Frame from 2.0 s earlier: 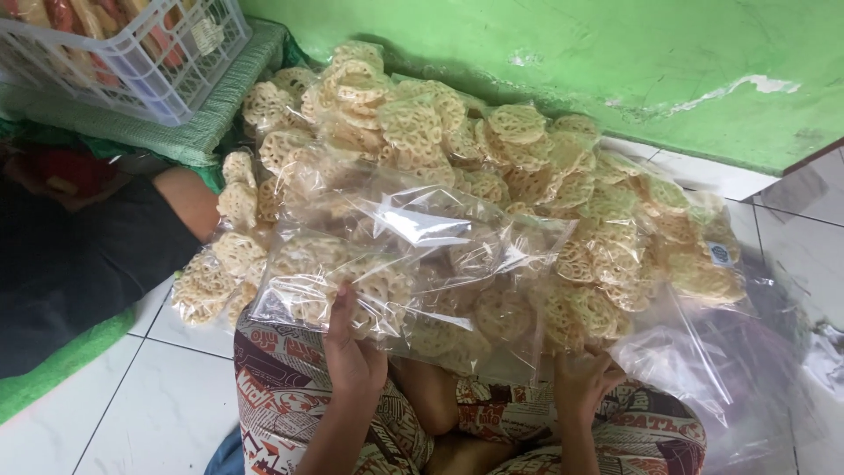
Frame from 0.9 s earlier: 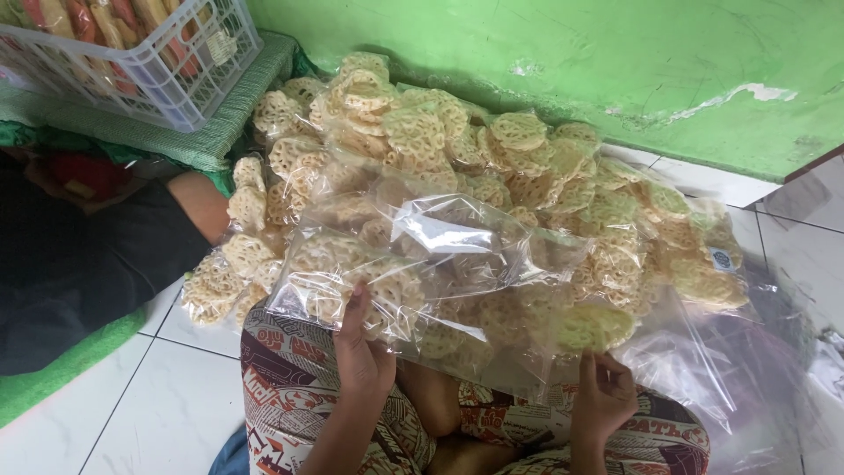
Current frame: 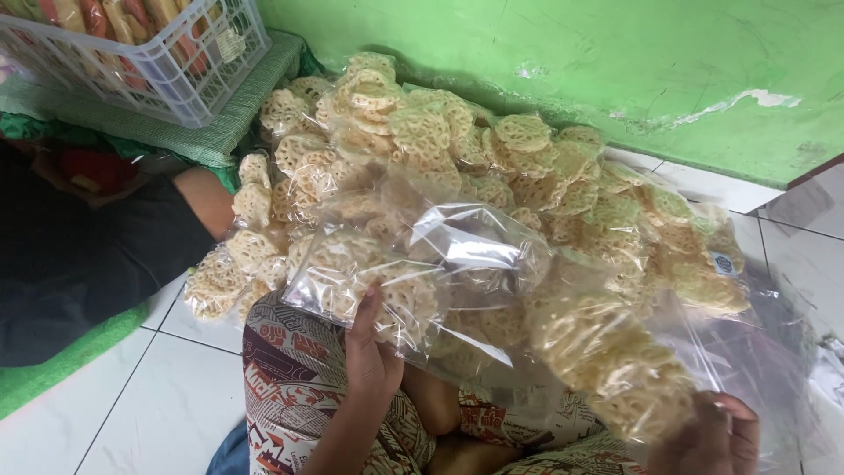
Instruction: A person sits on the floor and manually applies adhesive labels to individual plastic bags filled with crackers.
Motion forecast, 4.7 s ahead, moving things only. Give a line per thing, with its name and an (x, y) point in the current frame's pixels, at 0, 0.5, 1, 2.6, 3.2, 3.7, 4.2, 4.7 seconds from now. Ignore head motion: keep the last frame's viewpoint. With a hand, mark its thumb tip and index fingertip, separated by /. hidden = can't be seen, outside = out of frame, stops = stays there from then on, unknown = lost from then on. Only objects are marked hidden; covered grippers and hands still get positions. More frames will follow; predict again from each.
large clear plastic bag: (435, 288) (455, 301) (493, 323) (520, 338) (510, 336) (520, 341) (517, 341) (466, 285)
small packet of crackers: (609, 359) (560, 363) (532, 342) (541, 299) (531, 296) (529, 282) (524, 278) (438, 220)
left hand: (369, 300)/(383, 281) (390, 306)/(403, 289) (421, 317)/(431, 308) (446, 353)/(455, 348) (415, 337)/(443, 322) (443, 363)/(447, 365) (442, 358)/(447, 365) (403, 318)/(413, 311)
right hand: (703, 402)/(717, 402) (654, 378)/(653, 364) (577, 377)/(579, 333) (554, 383)/(573, 364) (570, 381)/(562, 368) (590, 382)/(614, 400) (573, 378)/(569, 359) (610, 357)/(596, 349)

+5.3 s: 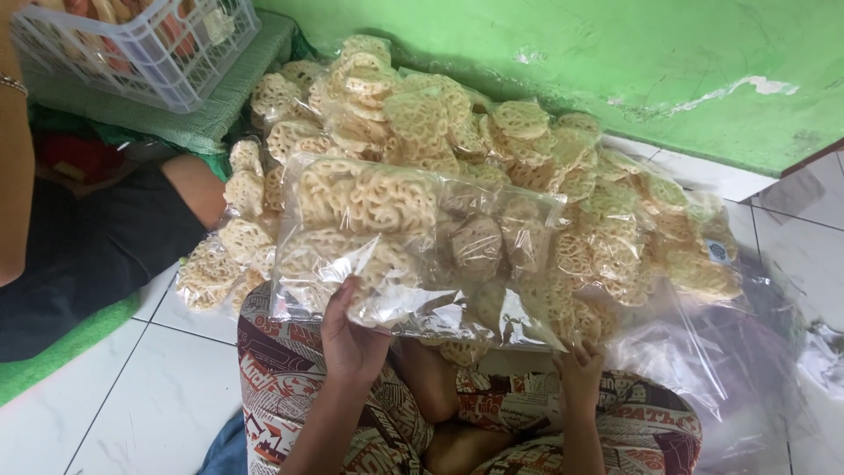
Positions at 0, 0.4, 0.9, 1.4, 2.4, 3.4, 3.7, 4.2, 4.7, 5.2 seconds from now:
large clear plastic bag: (417, 253) (428, 260) (432, 266) (437, 267) (467, 295) (470, 303) (472, 303) (473, 304) (484, 307) (485, 311)
small packet of crackers: (369, 201) (380, 205) (386, 206) (390, 204) (443, 222) (457, 223) (459, 222) stops
small packet of crackers: (574, 319) (573, 324) (568, 327) (627, 329) (559, 321) (523, 313) (526, 312) (524, 310) (511, 310) (505, 309)
left hand: (350, 290)/(359, 284) (356, 293)/(368, 287) (360, 296)/(372, 288) (366, 297)/(373, 287) (405, 324)/(414, 308) (411, 336)/(428, 312) (425, 322)/(430, 323) (423, 332)/(418, 356) (428, 334)/(434, 332) (430, 331)/(426, 335)
right hand: (565, 348)/(580, 344) (572, 344)/(576, 340) (589, 353)/(594, 359) (640, 372)/(629, 357) (609, 373)/(615, 326) (577, 359)/(588, 321) (578, 359)/(585, 314) (570, 372)/(592, 324) (556, 371)/(580, 322) (560, 373)/(580, 322)

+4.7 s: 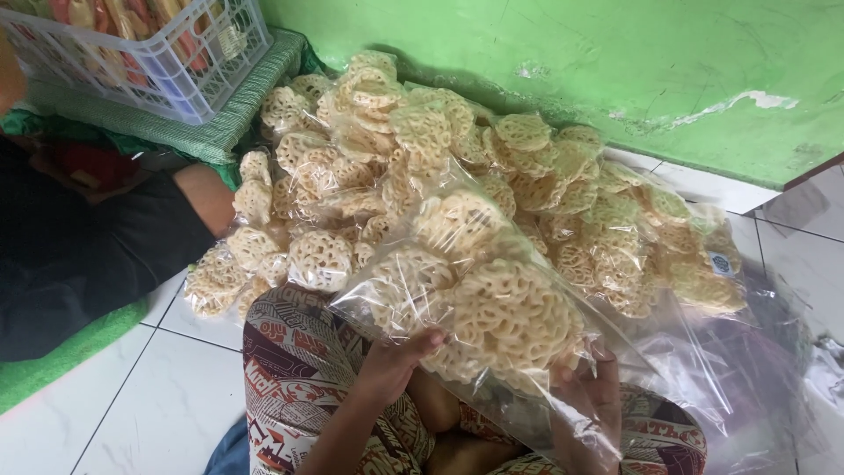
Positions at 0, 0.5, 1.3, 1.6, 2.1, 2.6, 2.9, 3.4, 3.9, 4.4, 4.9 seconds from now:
large clear plastic bag: (488, 314) (489, 318) (495, 324) (495, 322) (436, 267) (422, 259) (426, 262) (424, 259) (430, 261) (439, 267) (448, 274)
small packet of crackers: (468, 231) (469, 229) (475, 235) (473, 235) (400, 218) (380, 212) (384, 214) (383, 213) (386, 213) (400, 217) (407, 220)
small packet of crackers: (514, 317) (509, 315) (499, 307) (499, 305) (396, 243) (370, 237) (374, 237) (373, 235) (377, 237) (391, 239) (398, 242)
small packet of crackers: hidden hidden hidden hidden (582, 330) (582, 330) (582, 330) (576, 328) (581, 320) (647, 338) (731, 331)
left hand: (432, 340)/(438, 338) (434, 337)/(430, 341) (440, 347)/(441, 331) (436, 340)/(440, 324) (366, 296)/(388, 280) (352, 288)/(373, 275) (355, 291)/(373, 275) (354, 288)/(375, 276) (357, 290)/(380, 278) (368, 293)/(391, 277) (372, 300)/(393, 298)
right hand: (559, 378)/(583, 329) (562, 379)/(583, 329) (548, 371)/(569, 337) (552, 364)/(565, 338) (616, 344)/(616, 341) (568, 350)/(577, 344) (567, 350)/(568, 340) (549, 339)/(572, 338) (567, 340)/(577, 330) (692, 367)/(684, 360) (795, 433)/(803, 433)

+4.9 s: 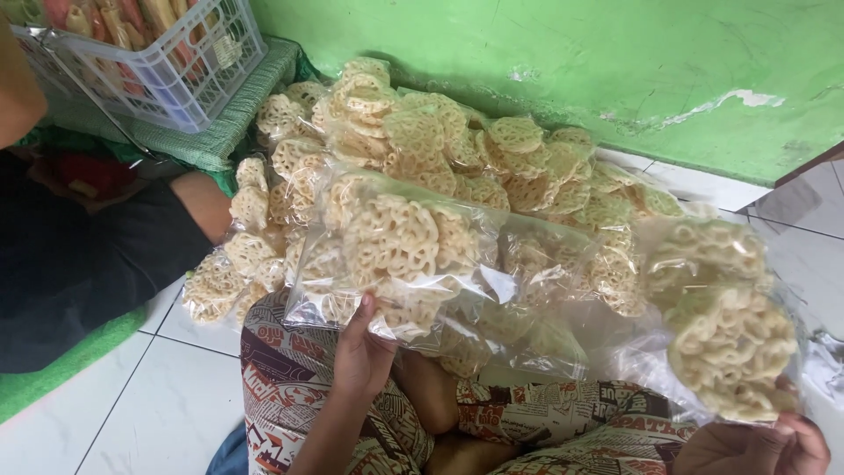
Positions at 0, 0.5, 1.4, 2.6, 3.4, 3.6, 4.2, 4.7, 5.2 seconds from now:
large clear plastic bag: (442, 273) (438, 258) (463, 284) (453, 266) (435, 262) (432, 261) (422, 256) (387, 251) (395, 253)
small packet of crackers: (392, 243) (380, 238) (434, 265) (413, 242) (392, 237) (389, 236) (375, 236) (331, 230) (339, 230)
small packet of crackers: (719, 323) (651, 350) (563, 353) (512, 334) (487, 334) (485, 332) (477, 324) (447, 305) (462, 308)
left hand: (366, 300)/(387, 298) (361, 297)/(386, 289) (391, 320)/(420, 304) (405, 319)/(417, 307) (426, 332)/(412, 358) (428, 332)/(414, 353) (421, 325)/(417, 341) (383, 301)/(389, 298) (395, 306)/(385, 341)
right hand: (783, 422)/(790, 422) (729, 400)/(750, 374) (634, 373)/(663, 338) (560, 354)/(583, 338) (521, 355)/(551, 336) (539, 353)/(544, 332) (522, 350)/(531, 315) (554, 317)/(551, 317) (541, 307)/(535, 311)

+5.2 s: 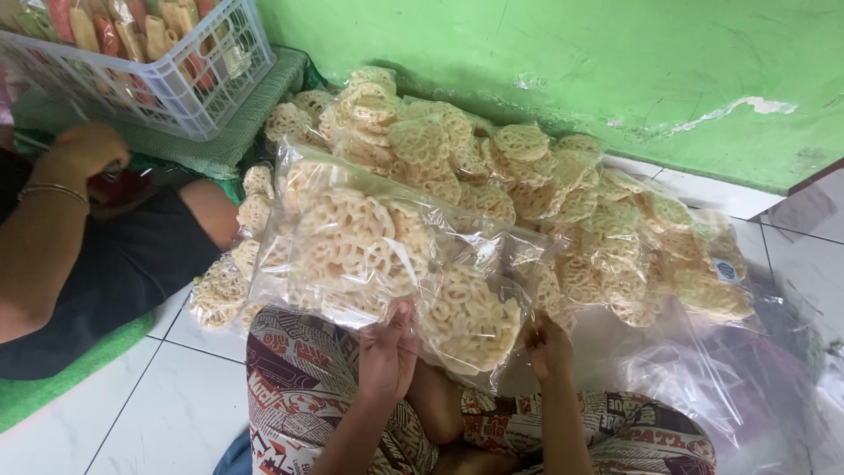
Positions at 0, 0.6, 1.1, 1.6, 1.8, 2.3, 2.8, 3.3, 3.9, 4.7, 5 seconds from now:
large clear plastic bag: (398, 261) (408, 265) (408, 268) (407, 271) (427, 272) (432, 274) (433, 277) (433, 271) (438, 271) stops
small packet of crackers: (343, 239) (350, 240) (352, 243) (344, 245) (380, 244) (384, 238) (388, 238) (393, 229) (405, 229) stops
small packet of crackers: (466, 318) (474, 322) (481, 327) (475, 319) (502, 345) (500, 343) (499, 357) (491, 369) (500, 363) (506, 359) (504, 356)
small packet of crackers: (547, 297) (663, 302) (637, 327) (621, 335) (609, 325) (577, 295) (561, 297) (558, 303) (557, 292) (540, 283) (534, 280)
left hand: (398, 315)/(388, 351) (404, 316)/(403, 337) (410, 322)/(410, 352) (406, 320)/(410, 327) (425, 333)/(427, 344) (425, 336)/(412, 367) (420, 344)/(416, 364) (412, 336)/(394, 362) (425, 345)/(421, 358) (426, 346)/(403, 363) (430, 343)/(433, 334)
right hand: (547, 315)/(541, 319) (688, 364)/(690, 374) (710, 382)/(736, 386) (698, 384)/(725, 385) (684, 362)/(703, 367) (617, 349)/(639, 329) (597, 357)/(608, 344) (590, 363)/(587, 356) (578, 360)/(577, 360) (574, 349)/(572, 341) (566, 338)/(563, 332)

